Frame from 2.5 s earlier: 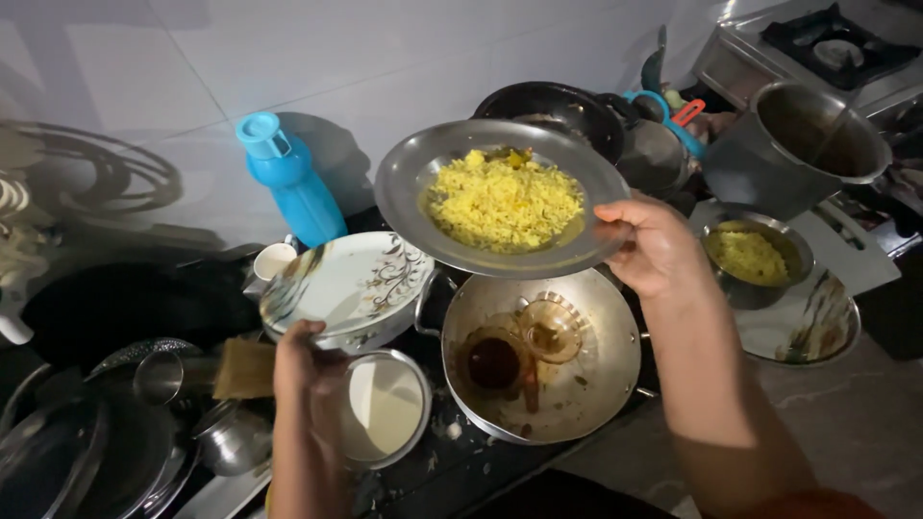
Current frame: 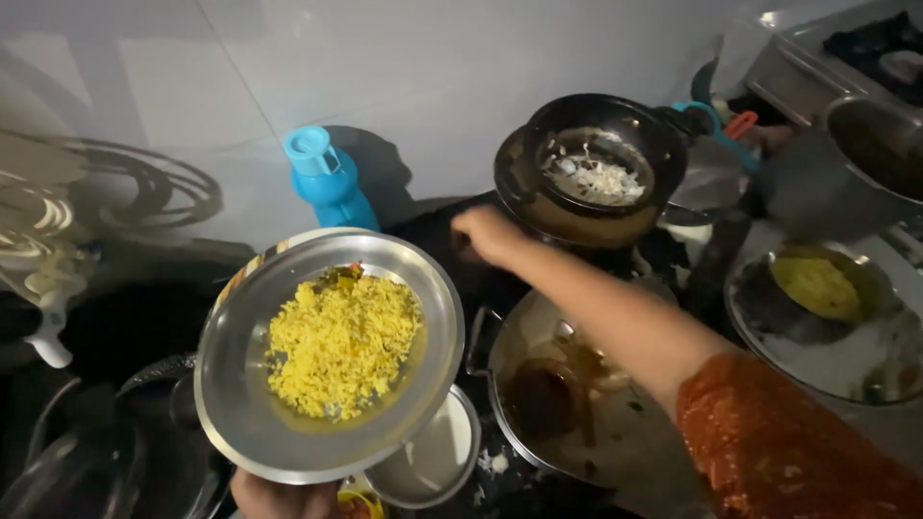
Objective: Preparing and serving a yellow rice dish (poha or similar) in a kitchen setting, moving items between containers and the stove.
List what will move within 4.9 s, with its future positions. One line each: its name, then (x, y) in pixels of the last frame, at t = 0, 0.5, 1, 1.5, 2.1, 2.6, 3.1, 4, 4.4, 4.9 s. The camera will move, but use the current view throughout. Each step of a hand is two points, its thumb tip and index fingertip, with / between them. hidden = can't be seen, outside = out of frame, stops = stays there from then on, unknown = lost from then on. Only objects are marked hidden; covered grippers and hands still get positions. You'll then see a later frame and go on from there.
round steel plate: (330, 355) (348, 320) (375, 316) (357, 314) (422, 263) (498, 242) (508, 256) (540, 196) (580, 115) (598, 43)
white floral plate stacked on a dish: hidden hidden hidden (332, 302) (326, 320) (366, 321) (382, 289) (439, 271) stops
left hand: (334, 494)/(300, 455) (273, 394)/(295, 365) (298, 380)/(319, 354) (283, 380)/(303, 352) (288, 381)/(276, 358) (310, 366)/(337, 330) (360, 319)/(375, 293) (427, 186)/(463, 183) (523, 95)/(529, 94) (558, 15)/(550, 30)
right hand: (456, 235)/(456, 246) (479, 217)/(468, 215) (471, 212)/(459, 206) (504, 190)/(509, 168) (522, 255)/(518, 230) (597, 258)/(597, 249) (616, 265)/(605, 254) (642, 185)/(650, 157) (566, 71)/(589, 41) (576, 124)/(582, 112)

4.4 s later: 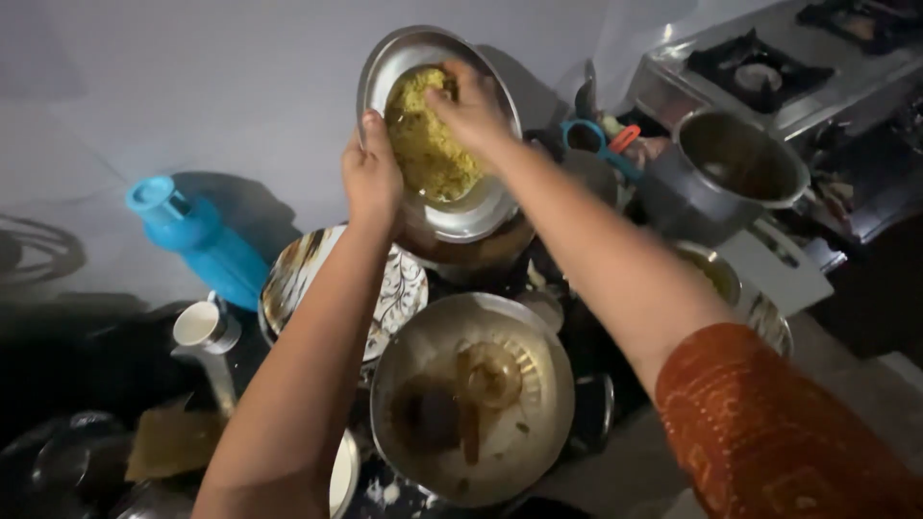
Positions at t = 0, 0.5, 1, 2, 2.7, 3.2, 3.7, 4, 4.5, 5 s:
round steel plate: (437, 134) (444, 63) (440, 57) (406, 55) (463, 71) (453, 70) (349, 77) (253, 180) (318, 267) (341, 280)
left hand: (368, 118)/(387, 116) (391, 40)/(398, 53) (378, 39)/(391, 54) (338, 71)/(356, 58) (385, 69)/(405, 95) (380, 63)/(398, 87) (277, 113)/(274, 91) (183, 250)/(180, 228) (252, 283)/(271, 271) (281, 303)/(273, 304)
right hand: (424, 91)/(451, 62) (447, 142)/(449, 130) (465, 105)/(451, 60) (482, 141)/(475, 139) (480, 79)/(460, 44) (515, 87)/(499, 57) (502, 137)/(485, 130) (501, 157)/(492, 153) (478, 191)/(467, 188) (504, 411)/(454, 334)

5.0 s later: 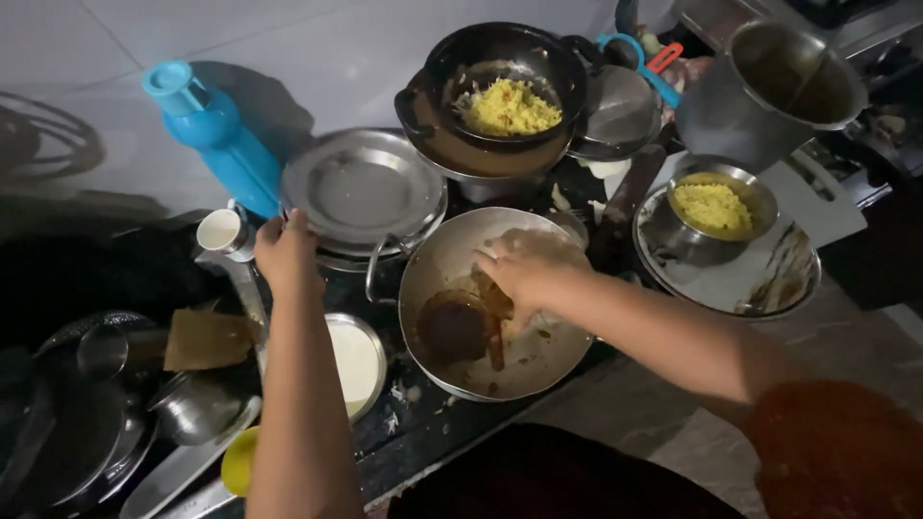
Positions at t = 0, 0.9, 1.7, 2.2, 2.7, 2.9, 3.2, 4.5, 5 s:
round steel plate: (362, 189) (377, 173) stops
small fluted glass bowl: (505, 281) (531, 248) (345, 176) (387, 149) stops
amber glass cup: (453, 329) (453, 329) (453, 329) (453, 329) (465, 317) (505, 234) (554, 75) (547, 7) outside
left hand: (298, 211)/(288, 214) (431, 353)/(398, 337) (449, 389)/(403, 344) (447, 388)/(393, 333) (454, 380)/(424, 335) (464, 375)/(439, 340) (471, 380)/(448, 350) outside/(467, 4) outside
right hand: (523, 328)/(475, 253) (555, 207)/(497, 232) (332, 204)/(346, 137) (427, 227)/(424, 227) (498, 295)/(492, 293) (546, 220)/(536, 213) (592, 66)/(601, 52) outside (497, 84)/(486, 12)

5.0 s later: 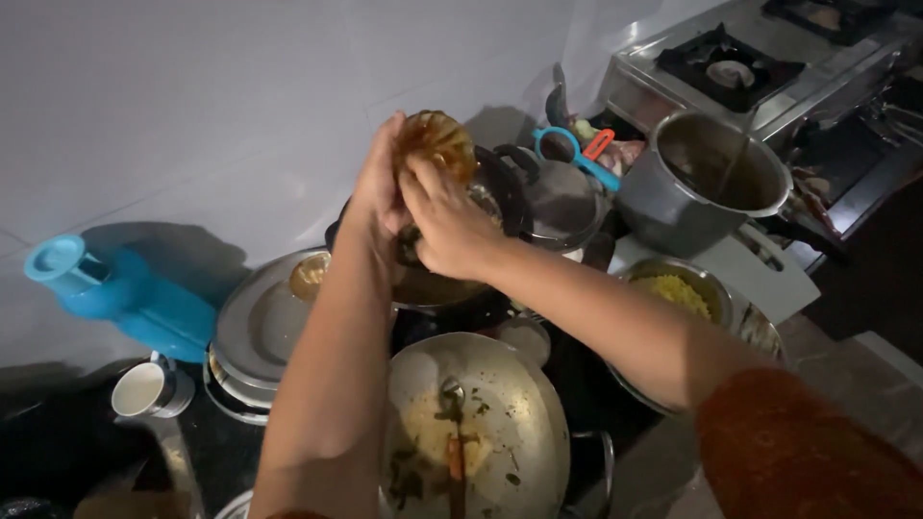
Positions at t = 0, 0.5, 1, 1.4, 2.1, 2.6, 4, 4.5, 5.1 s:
amber glass cup: (434, 150) (451, 130) (289, 235) (313, 314) (285, 278) stops
spoon with brown handle: (456, 454) (456, 454) (456, 454) (456, 454) (409, 376) (371, 313) (359, 301) stops
aluminium kadai with two handles: (461, 437) (461, 437) (461, 437) (461, 437) (457, 431) (449, 419) (506, 291) (495, 198) (449, 124)
left hand: (396, 111)/(435, 129) (440, 89)/(448, 95) (240, 211)/(263, 214) (288, 286)/(270, 308) (361, 411)/(326, 374) (364, 444)/(338, 416) (419, 391)/(389, 337) (327, 181)/(400, 245) (350, 199)/(409, 188)
right hand: (419, 216)/(398, 154) (481, 197)/(452, 163) (463, 246)/(441, 232) (454, 416)/(453, 411) (453, 381)/(452, 366) (386, 342)/(399, 328) (612, 281)/(625, 282) (558, 128)/(567, 126) (414, 44)/(408, 36)

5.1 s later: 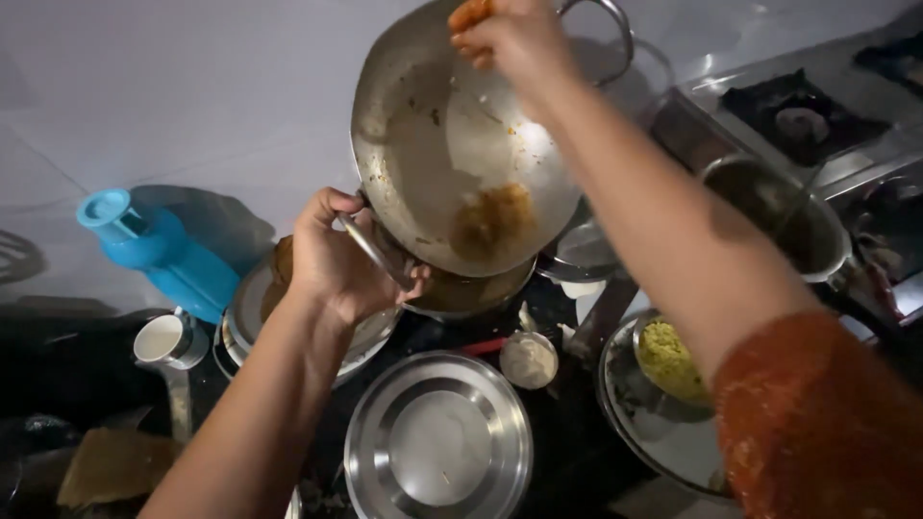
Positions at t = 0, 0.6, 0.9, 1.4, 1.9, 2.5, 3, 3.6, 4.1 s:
aluminium kadai with two handles: (469, 133) (498, 113) (480, 121) (483, 108) (476, 105) (408, 106) (349, 187) (421, 338) (445, 428)
pressure cooker with black handle: (772, 231) (772, 231) (772, 231) (772, 231) (772, 231) (772, 231) (772, 231) (771, 218) (787, 188)
left hand: (350, 199)/(423, 193) (395, 191)/(423, 180) (389, 205)/(398, 152) (383, 232)/(373, 158) (362, 236)/(355, 152) (352, 232)/(343, 165) (282, 334)/(329, 300) (322, 486)/(400, 425) outside/(402, 500)
right hand: (464, 34)/(459, 25) (494, 131)/(472, 122) (513, 129)/(500, 116) (477, 173)/(468, 169) (525, 192)/(505, 163) (525, 209)/(505, 198) (531, 229)/(513, 211) (734, 264)/(761, 248) (794, 249)/(814, 220)

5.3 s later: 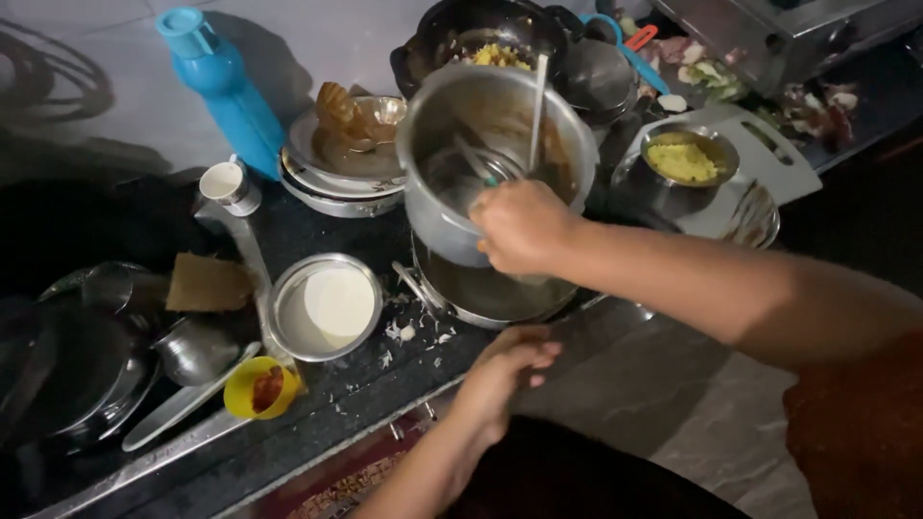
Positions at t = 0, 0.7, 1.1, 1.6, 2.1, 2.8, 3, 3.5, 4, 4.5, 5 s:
pressure cooker with black handle: (498, 161) (481, 211) (479, 207) (491, 212) (489, 219) (483, 228) (483, 224) (502, 201) (505, 202) (490, 234) (468, 235)
steel bowl with ladle and green-handled utensil: (498, 161) (517, 192) (476, 234) (502, 219) (344, 120) (351, 147) (349, 147) (363, 130) stops
left hand: (542, 354)/(548, 330) (558, 301)/(536, 300) (510, 328)/(492, 315) (495, 343)/(484, 334) (501, 350)/(454, 314) (491, 362)/(447, 324) (494, 360)/(466, 331) (478, 371)/(466, 319) (479, 370)/(461, 309) (490, 371)/(459, 346) (405, 326)/(396, 310)
right hand: (485, 250)/(487, 231) (419, 251)/(443, 234) (507, 266)/(489, 253) (514, 227)/(501, 216) (379, 119)/(361, 117) (349, 116)/(354, 104) (350, 118)/(340, 103) (508, 82)/(493, 52) (617, 235)/(615, 230) (663, 261)/(661, 261) (647, 253)/(644, 250)

